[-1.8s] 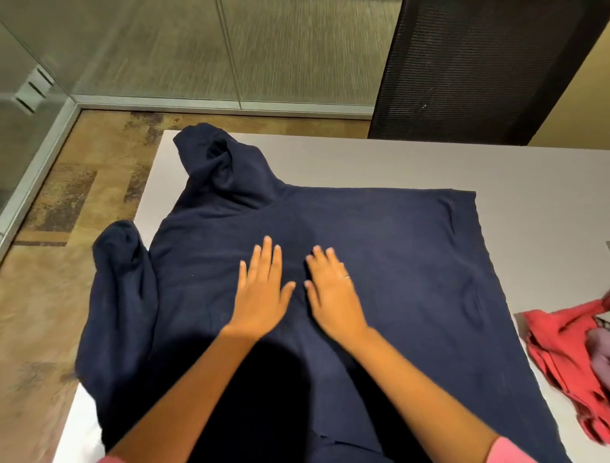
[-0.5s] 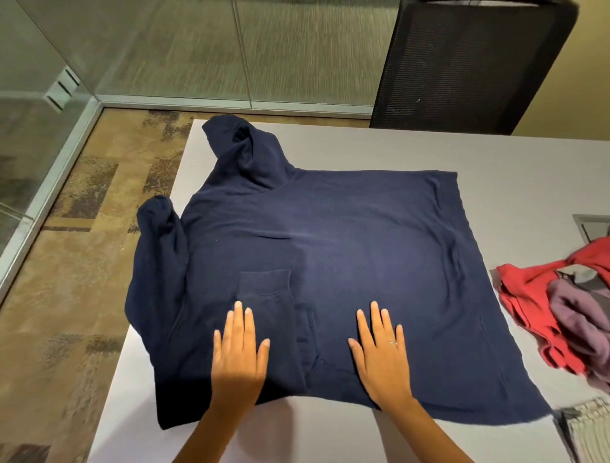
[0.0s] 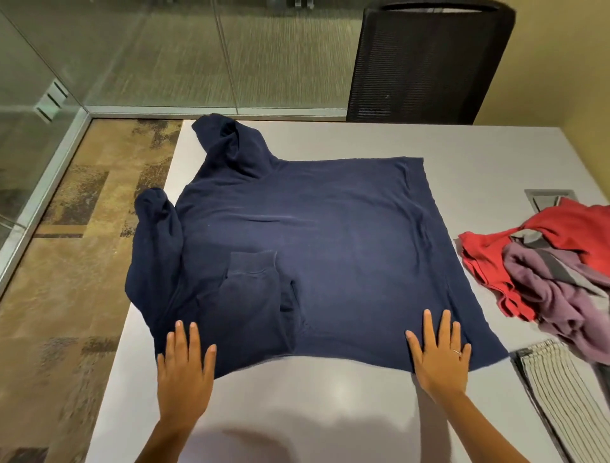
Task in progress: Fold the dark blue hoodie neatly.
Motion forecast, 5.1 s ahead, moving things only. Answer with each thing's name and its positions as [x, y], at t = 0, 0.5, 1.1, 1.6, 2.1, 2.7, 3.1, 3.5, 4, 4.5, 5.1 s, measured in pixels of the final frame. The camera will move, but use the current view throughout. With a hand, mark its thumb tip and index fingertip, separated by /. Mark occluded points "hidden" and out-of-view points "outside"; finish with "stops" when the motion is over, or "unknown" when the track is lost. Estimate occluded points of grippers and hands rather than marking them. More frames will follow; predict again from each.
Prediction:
dark blue hoodie: [291, 250] [294, 249] [297, 259] stops
left hand: [214, 346]/[192, 335] [221, 337]/[195, 334] [209, 375]/[214, 363] [211, 274]/[214, 273] [241, 227]/[243, 218] [248, 197]/[242, 179] [246, 227]/[230, 212] [238, 220]/[222, 209] [292, 222]/[277, 204] stops
right hand: [408, 334]/[425, 323] [346, 351]/[348, 339] [367, 376]/[353, 376] [325, 292]/[322, 288] [261, 259]/[265, 248] [258, 251]/[259, 253] [262, 230]/[273, 214] [334, 201]/[346, 189] [382, 183]/[398, 172] [414, 173]/[422, 169] [417, 168]/[425, 172]

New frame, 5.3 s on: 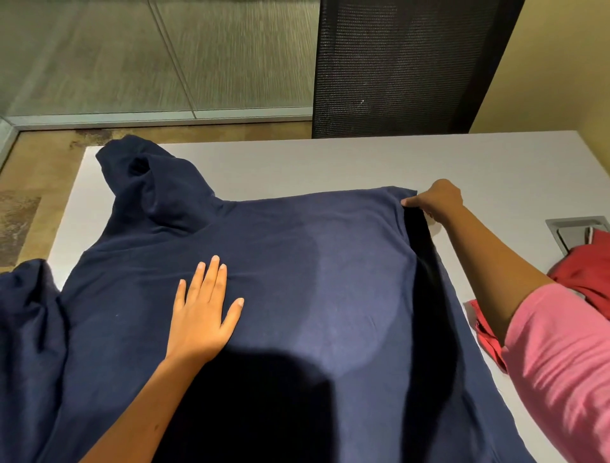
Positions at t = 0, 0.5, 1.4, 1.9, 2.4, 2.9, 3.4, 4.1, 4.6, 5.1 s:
dark blue hoodie: [253, 339] [257, 337] [259, 337] [259, 337] [270, 343] [222, 374] [203, 383] [196, 389] [206, 381] [203, 387]
left hand: [237, 299]/[219, 268] [236, 300]/[219, 267] [237, 300]/[207, 277] [130, 372]/[142, 345] outside/[11, 391] outside outside [31, 360]/outside [32, 379]/[67, 346] [37, 348]/[16, 355]
right hand: [402, 204]/[422, 205] [409, 184]/[412, 190] [304, 323]/[315, 295] [305, 376]/[326, 346] [162, 437]/[186, 386] outside/[146, 415] [125, 461]/[139, 407] [130, 454]/[140, 403] [132, 455]/[143, 403] outside/[143, 411]

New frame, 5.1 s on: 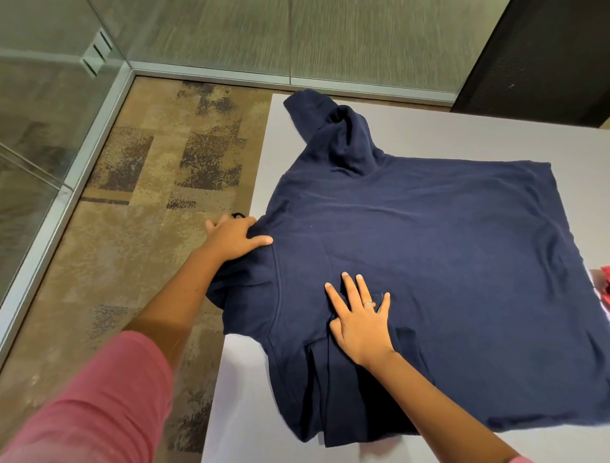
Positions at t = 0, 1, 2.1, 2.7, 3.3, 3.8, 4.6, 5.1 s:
dark blue hoodie: [391, 282] [397, 280] [426, 281] [419, 285] [412, 268] [397, 260] [393, 259] [391, 256]
left hand: [268, 235]/[249, 239] [328, 352]/[317, 345] [338, 225]/[337, 219] [315, 357]/[304, 386] [317, 308]/[319, 317] [285, 342]/[278, 353] [268, 340]/[267, 338] [265, 331]/[263, 340]
right hand: [337, 323]/[332, 295] [395, 343]/[401, 327] [464, 325]/[460, 330] [449, 367]/[450, 360] [410, 278]/[419, 289] [427, 269]/[420, 273] [298, 310]/[302, 306] [317, 311]/[308, 300]

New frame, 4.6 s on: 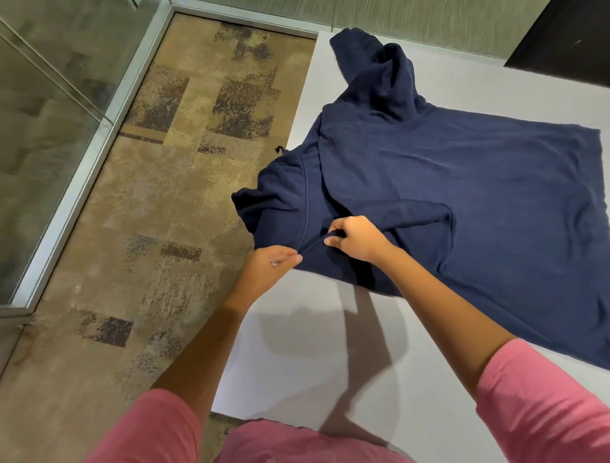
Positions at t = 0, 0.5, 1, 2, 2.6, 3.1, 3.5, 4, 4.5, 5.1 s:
dark blue hoodie: [424, 200] [423, 199] [426, 205] [422, 203] [431, 204] [442, 194] [433, 189] [412, 187] [433, 193] [440, 191]
left hand: [297, 257]/[295, 257] [294, 252]/[292, 258] [324, 244]/[316, 231] [447, 274]/[453, 259] [464, 283]/[454, 279] [461, 219]/[450, 219] [452, 214]/[443, 211] [421, 216]/[415, 203] [364, 188]/[325, 172] [382, 89]/[385, 80]
right hand: [327, 237]/[330, 235] [344, 240]/[336, 230] [429, 242]/[445, 227] [583, 322]/[580, 312] outside outside outside outside [456, 252]/[455, 244] [429, 256]/[443, 246]

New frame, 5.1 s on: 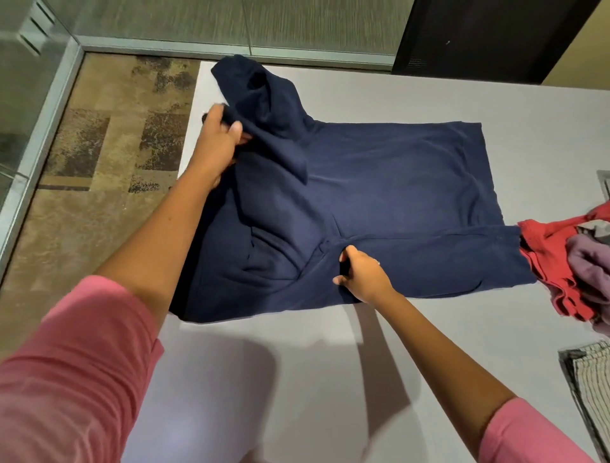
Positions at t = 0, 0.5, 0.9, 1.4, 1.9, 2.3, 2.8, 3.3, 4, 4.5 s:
dark blue hoodie: [334, 210] [333, 209] [329, 210] [329, 212] [330, 212] [327, 211] [330, 211] [325, 211] [328, 229] [328, 256]
left hand: [238, 123]/[240, 113] [244, 162]/[225, 143] [228, 233]/[216, 254] [211, 243]/[207, 257] [201, 270]/[195, 275] [202, 268]/[198, 248] [275, 273]/[257, 253] [274, 270]/[252, 251] [279, 288]/[254, 266] [279, 320]/[252, 298]
right hand: [335, 277]/[345, 265] [333, 278]/[345, 264] [334, 275]/[334, 240] [335, 276]/[339, 238] [334, 276]/[340, 239] [351, 263]/[351, 250] [379, 297]/[390, 263] [510, 289]/[509, 284] [527, 315]/[536, 316] [544, 346]/[557, 339]

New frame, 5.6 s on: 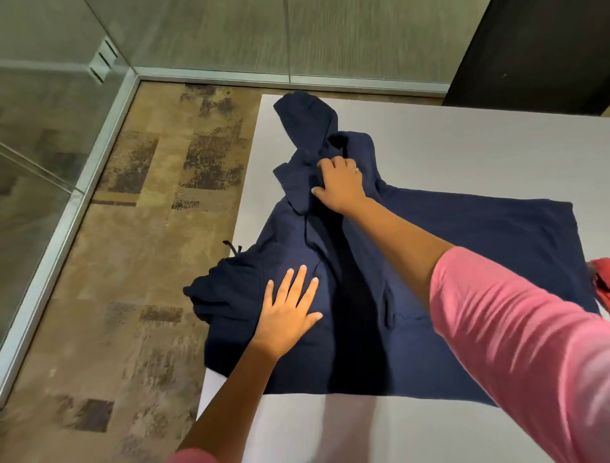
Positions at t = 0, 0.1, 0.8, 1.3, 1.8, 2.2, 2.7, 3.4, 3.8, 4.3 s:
dark blue hoodie: [386, 286] [386, 286] [384, 287] [409, 308] [404, 308] [402, 299] [398, 298] [399, 291] [400, 290] [396, 288]
left hand: [316, 311]/[308, 279] [317, 311]/[309, 280] [315, 311]/[307, 281] [306, 305]/[295, 283] [284, 331]/[298, 325] [297, 329]/[299, 326] [304, 338]/[297, 316] [431, 278]/[430, 263] [451, 275]/[444, 276] [414, 265]/[401, 274]
right hand: [314, 188]/[323, 164] [305, 187]/[318, 158] [308, 155]/[322, 152] [519, 207]/[498, 204] outside [603, 359]/[606, 335] outside outside [609, 356]/outside [602, 349]/outside

